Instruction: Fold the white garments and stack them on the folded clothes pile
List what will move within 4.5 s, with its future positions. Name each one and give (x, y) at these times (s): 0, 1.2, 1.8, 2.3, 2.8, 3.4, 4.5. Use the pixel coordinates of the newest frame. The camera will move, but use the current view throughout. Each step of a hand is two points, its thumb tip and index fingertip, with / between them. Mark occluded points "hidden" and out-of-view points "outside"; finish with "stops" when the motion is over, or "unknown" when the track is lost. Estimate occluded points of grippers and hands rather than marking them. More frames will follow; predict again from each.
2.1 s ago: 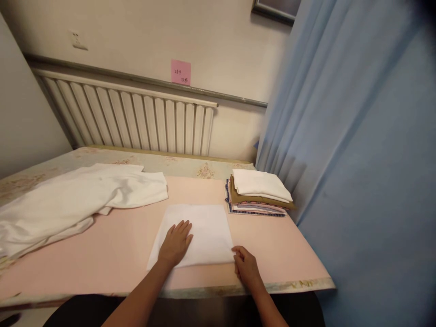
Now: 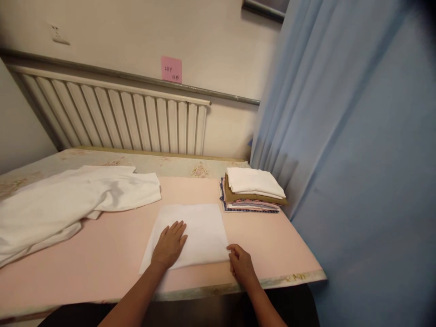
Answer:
left hand: (185, 236)/(187, 225) (185, 236)/(187, 224) (185, 236)/(187, 225) (185, 236)/(187, 224) (185, 236)/(187, 225) (185, 236)/(187, 225) (176, 221)/(172, 211)
right hand: (231, 254)/(227, 250) (231, 254)/(227, 249) (231, 254)/(227, 250) (231, 254)/(227, 250) (237, 241)/(232, 238) (197, 235)/(198, 223) (206, 231)/(210, 221)

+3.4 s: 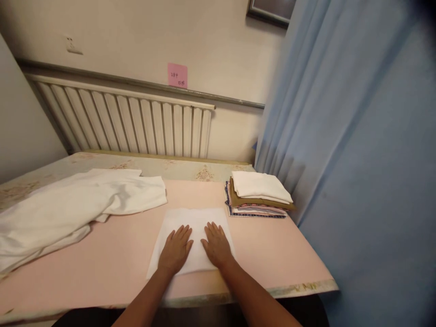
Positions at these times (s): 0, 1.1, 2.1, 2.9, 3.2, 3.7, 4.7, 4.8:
left hand: (191, 241)/(193, 229) (182, 225)/(178, 215) (181, 225)/(177, 215) (180, 234)/(180, 223) stops
right hand: (204, 239)/(204, 228) (212, 236)/(216, 225) (213, 235)/(216, 225) (214, 236)/(215, 227) (198, 237)/(197, 226) (191, 226)/(191, 216) (210, 221)/(211, 212) (210, 221)/(212, 212)

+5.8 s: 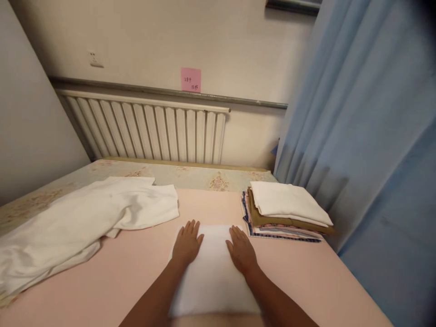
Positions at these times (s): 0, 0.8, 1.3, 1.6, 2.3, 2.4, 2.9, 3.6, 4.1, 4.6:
left hand: (202, 235)/(199, 223) (192, 237)/(188, 225) (192, 237)/(188, 225) (190, 238)/(187, 226) (202, 238)/(200, 225) (200, 239)/(198, 226) (189, 255)/(185, 241) (190, 273)/(187, 255) (190, 273)/(187, 255) unknown
right hand: (230, 241)/(230, 229) (204, 244)/(205, 230) (224, 238)/(227, 226) (230, 242)/(235, 231) (231, 242)/(235, 231) (230, 242)/(235, 231) (231, 242)/(235, 232) (232, 244)/(236, 234) (231, 269)/(232, 254) (236, 272)/(237, 256)

